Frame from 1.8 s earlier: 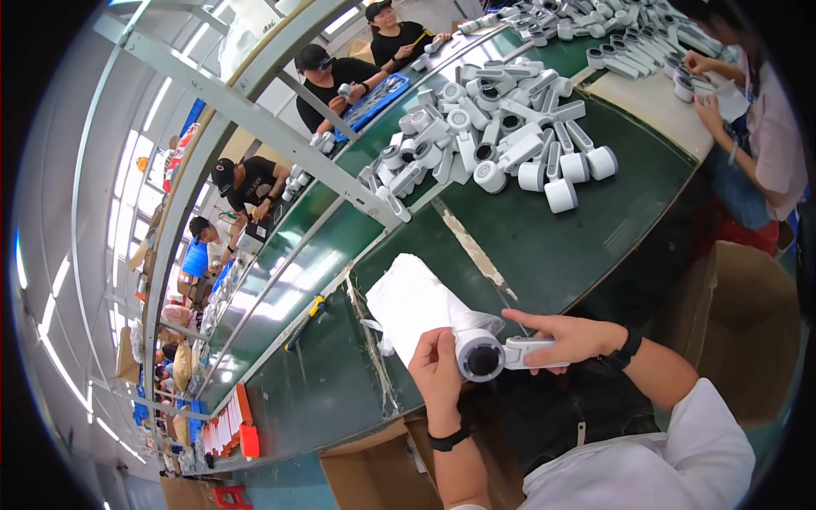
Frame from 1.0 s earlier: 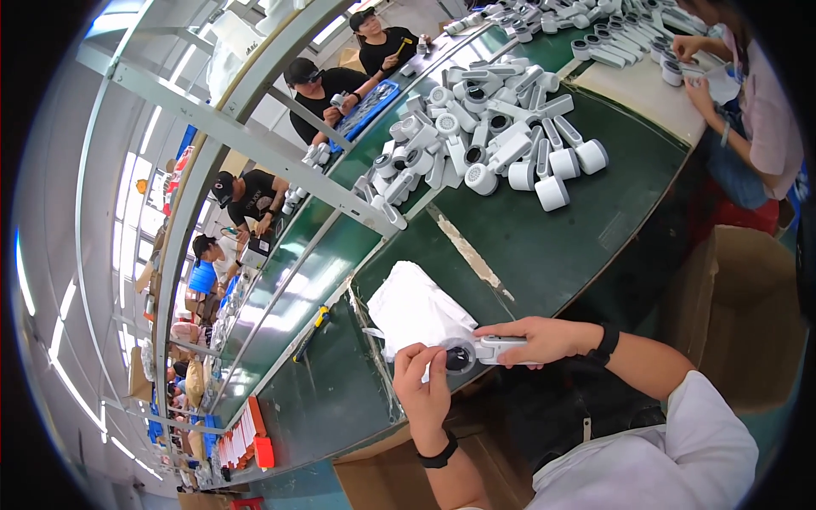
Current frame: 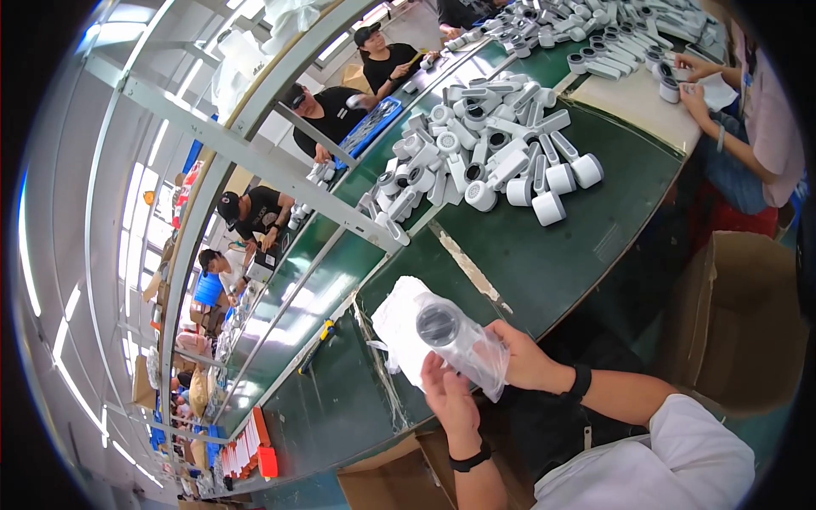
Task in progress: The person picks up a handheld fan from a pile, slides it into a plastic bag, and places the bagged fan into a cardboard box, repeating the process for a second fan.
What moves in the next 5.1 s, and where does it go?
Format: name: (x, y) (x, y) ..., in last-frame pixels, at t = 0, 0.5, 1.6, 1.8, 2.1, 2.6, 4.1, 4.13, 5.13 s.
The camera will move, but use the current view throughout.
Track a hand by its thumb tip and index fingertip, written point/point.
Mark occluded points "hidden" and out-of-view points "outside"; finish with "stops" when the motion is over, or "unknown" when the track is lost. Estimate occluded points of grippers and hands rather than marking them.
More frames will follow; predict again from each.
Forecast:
white handheld fan: (458, 344) (423, 359) (404, 366) (398, 372) (387, 384) (353, 392) stops
clear plastic bag: (464, 347) (431, 358) (406, 365) (400, 371) (386, 383) (354, 394) stops
left hand: (449, 370)/(445, 353) (429, 371)/(436, 350) (416, 372)/(409, 356) (410, 373)/(403, 358) (388, 388)/(386, 374) (355, 399)/(335, 404) (366, 419)/(353, 414) (365, 419)/(355, 415) (375, 424)/(373, 418)
right hand: (477, 355)/(478, 341) (476, 344)/(474, 336) (448, 384)/(445, 368) (451, 391)/(447, 383) (465, 385)/(468, 380) (523, 304)/(525, 303) (523, 310)/(524, 307) (523, 311)/(524, 307) (604, 141)/(589, 131)

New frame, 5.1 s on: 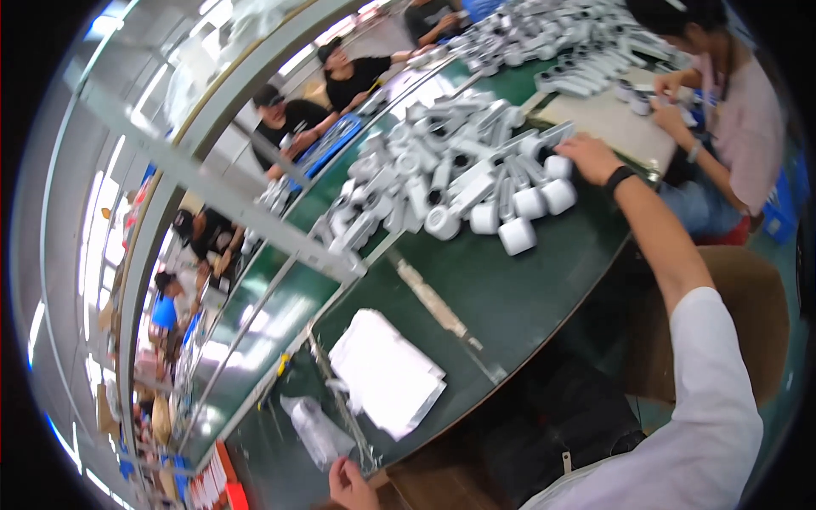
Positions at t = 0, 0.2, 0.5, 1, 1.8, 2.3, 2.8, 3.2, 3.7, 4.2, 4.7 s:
white handheld fan: (560, 162) (576, 160) (594, 147) (544, 295) (424, 350) (428, 337) (449, 418) (431, 404) (426, 398) (430, 390) (409, 424)
clear plastic bag: hidden hidden hidden (396, 376) (411, 386) (414, 389) (421, 374) (415, 390) (416, 400) (431, 390) (411, 413)
left hand: (343, 463)/(341, 457) (367, 442)/(362, 435) (430, 417)/(419, 405) (421, 394)/(416, 391) (405, 386)/(403, 380) (397, 388)/(388, 382) (397, 382)/(393, 375) (382, 388)/(384, 381) (406, 404)/(404, 397) (458, 429)/(455, 425) (428, 437)/(422, 410)
right hand: (576, 160)/(560, 150) (585, 154)/(577, 150) (609, 151)/(603, 138) (547, 299)/(539, 277) (423, 379)/(435, 347) (433, 367)/(445, 333) (462, 420)/(449, 370) (441, 408)/(424, 362) (437, 405)/(435, 373) (438, 398)/(437, 347) (422, 429)/(421, 405)

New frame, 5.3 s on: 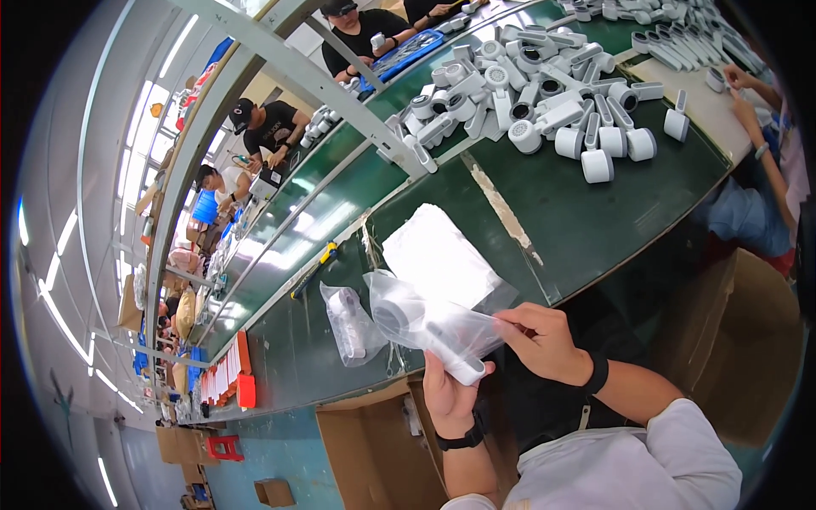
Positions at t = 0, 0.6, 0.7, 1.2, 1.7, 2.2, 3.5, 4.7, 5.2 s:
white handheld fan: (426, 335) (424, 327) (425, 323) (424, 316) (425, 329) (383, 356) (332, 335) stops
clear plastic bag: (436, 329) (426, 322) (426, 320) (424, 315) (425, 329) (384, 355) (332, 337) stops
white handheld fan: (594, 156) (594, 156) (594, 156) (594, 156) (594, 156) (594, 156) (594, 156) (594, 156) (577, 195)
clear plastic bag: (491, 296) (491, 296) (491, 296) (491, 296) (491, 296) (491, 296) (466, 307) (424, 334) (423, 365)
left hand: (422, 351)/(445, 324) (432, 339)/(433, 315) (430, 338)/(433, 313) (421, 340)/(441, 307) (431, 335)/(426, 315) (381, 362)/(383, 341) (471, 341)/(451, 322) (414, 350)/(411, 346) (456, 330)/(451, 313)
right hand: (501, 325)/(498, 317) (476, 349)/(486, 332) (470, 345)/(477, 330) (458, 341)/(467, 332) (473, 364)/(482, 362) (487, 367)/(497, 363) (541, 304)/(542, 299) (604, 140)/(586, 129) unknown

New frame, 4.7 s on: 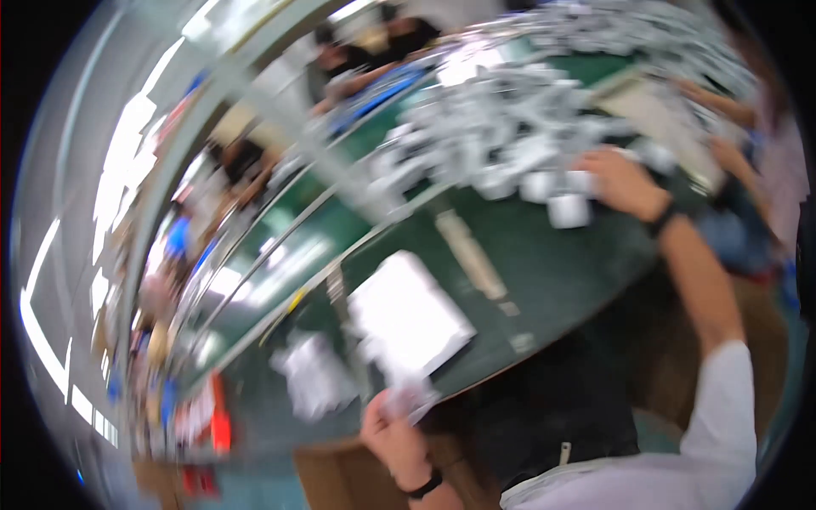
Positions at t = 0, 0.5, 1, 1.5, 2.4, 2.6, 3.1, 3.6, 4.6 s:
white handheld fan: (569, 201) (551, 248) (528, 300) (500, 351) (551, 345) (541, 409) (512, 378) (516, 345) (385, 374)
clear plastic bag: (408, 395) (410, 411) (417, 397) (470, 384) (474, 375) (482, 371) (488, 375) (513, 342) (390, 377)
left hand: (397, 394)/(393, 389) (439, 375)/(435, 358) (444, 380)/(438, 363) (469, 372)/(462, 358) (429, 362)/(437, 363) (451, 354)/(455, 356) (477, 368)/(472, 367) (531, 403)/(529, 397) (410, 405)/(399, 388)

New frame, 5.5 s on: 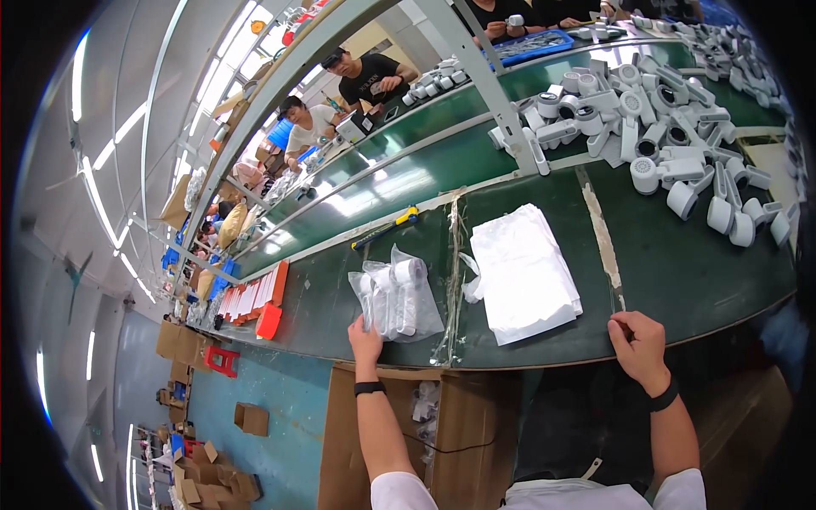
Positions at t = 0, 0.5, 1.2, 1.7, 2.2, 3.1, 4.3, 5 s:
white handheld fan: (370, 303) (375, 284) (377, 298) stops
clear plastic bag: (369, 303) (374, 285) (375, 299) stops
white handheld fan: (782, 224) (782, 224) (782, 224) (786, 228) (786, 237) (642, 280) (637, 289) (639, 289)
left hand: (373, 322)/(360, 315) (374, 285)/(364, 288) (358, 302)/(356, 297) (479, 332)/(483, 331) (483, 336)/(484, 334) (537, 317)/(529, 302) (521, 303)/(516, 297) (521, 299)/(519, 284)
right hand: (615, 323)/(616, 318) (616, 325)/(618, 323) (627, 326)/(627, 318) (786, 243)/(789, 224) (791, 236)/(788, 223) (644, 288)/(638, 277) (631, 301)/(629, 287) (632, 306)/(631, 288)

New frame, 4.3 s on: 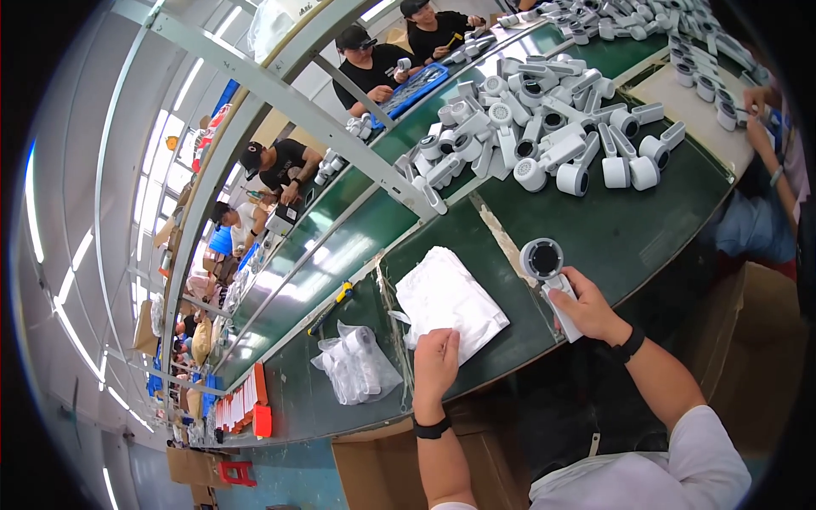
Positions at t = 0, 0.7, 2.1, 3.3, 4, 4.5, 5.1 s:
white handheld fan: (551, 279) (553, 278) (487, 293) (480, 311) (487, 356) (476, 364) (466, 331)
clear plastic bag: (451, 321) (447, 321) (458, 333) (451, 337) (456, 330) (458, 343) (454, 324)
left hand: (455, 334)/(450, 330) (454, 330)/(448, 318) (457, 326)/(450, 314) (412, 319)/(403, 311) (437, 312)/(435, 307) (435, 327)/(437, 319) (482, 347)/(484, 338)
right hand: (550, 292)/(546, 280) (553, 296)/(550, 280) (476, 325)/(481, 299) (480, 342)/(488, 321) (490, 362)/(487, 318) (479, 361)/(469, 314) (478, 345)/(472, 301)

